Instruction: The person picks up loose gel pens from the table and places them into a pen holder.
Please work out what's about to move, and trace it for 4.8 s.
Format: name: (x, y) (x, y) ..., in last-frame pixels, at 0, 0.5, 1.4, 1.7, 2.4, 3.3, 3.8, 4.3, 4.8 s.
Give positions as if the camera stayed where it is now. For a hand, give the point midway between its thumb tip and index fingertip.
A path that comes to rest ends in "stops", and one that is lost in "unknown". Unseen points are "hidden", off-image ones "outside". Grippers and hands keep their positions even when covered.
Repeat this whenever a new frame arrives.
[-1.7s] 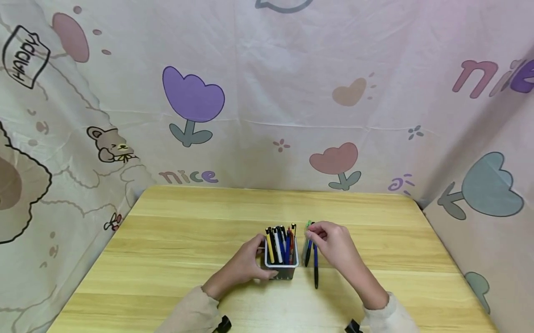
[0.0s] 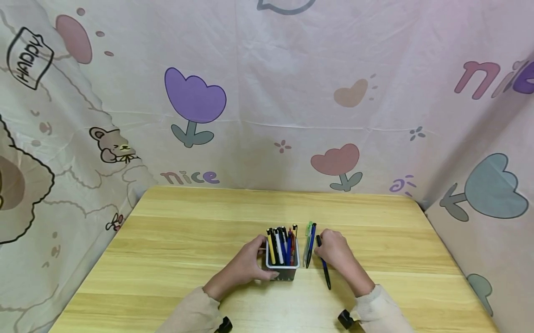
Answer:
blue gel pen with black grip: (324, 263) (327, 258) (319, 245) (319, 241) (303, 238) (287, 249) (285, 251) stops
right hand: (315, 252) (319, 238) (314, 227) (315, 224) (302, 222) (281, 240) (280, 246) (281, 249) (283, 252)

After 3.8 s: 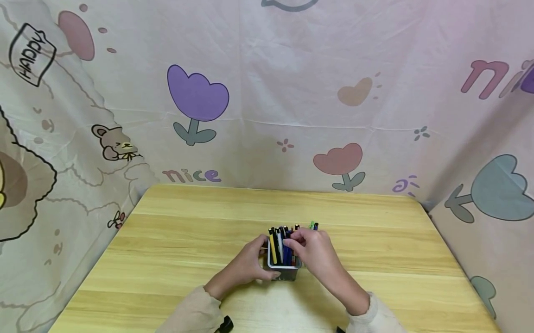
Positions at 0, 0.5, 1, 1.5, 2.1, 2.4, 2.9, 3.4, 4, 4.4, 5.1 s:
blue gel pen with black grip: (316, 227) (316, 227) (316, 227) (316, 227) (316, 227) (316, 227) (315, 245) (324, 252) (326, 239) (323, 233) (302, 232)
right hand: (282, 246) (283, 249) (285, 252) (299, 236) (312, 224) (314, 226) (313, 230) (316, 239) (321, 220) (318, 212) (298, 212)

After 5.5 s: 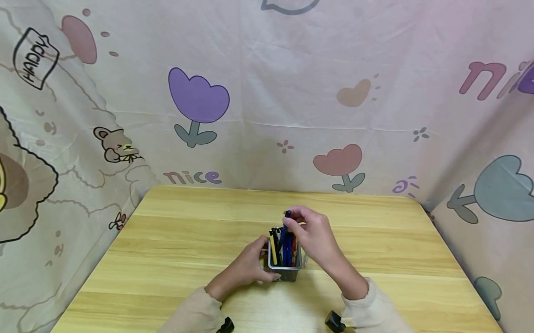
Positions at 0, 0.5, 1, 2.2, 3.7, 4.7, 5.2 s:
blue gel pen with black grip: (286, 239) (283, 245) (283, 250) (282, 248) hidden hidden hidden
clear gel pen with green cap: (308, 245) (308, 245) (308, 245) (308, 245) (316, 246) (316, 230) (315, 218)
right hand: (279, 220) (276, 231) (275, 238) (295, 216) (309, 237) (308, 220) (309, 208)

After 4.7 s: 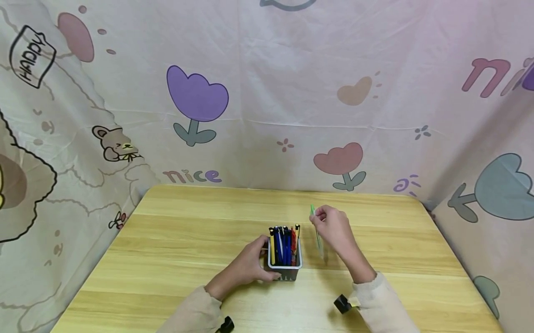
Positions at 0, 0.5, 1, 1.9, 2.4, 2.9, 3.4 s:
clear gel pen with green cap: (316, 229) (315, 217) (295, 229) (278, 245) (277, 247) stops
right hand: (309, 219) (309, 208) (289, 219) (273, 239) (272, 245) (271, 246) (272, 249)

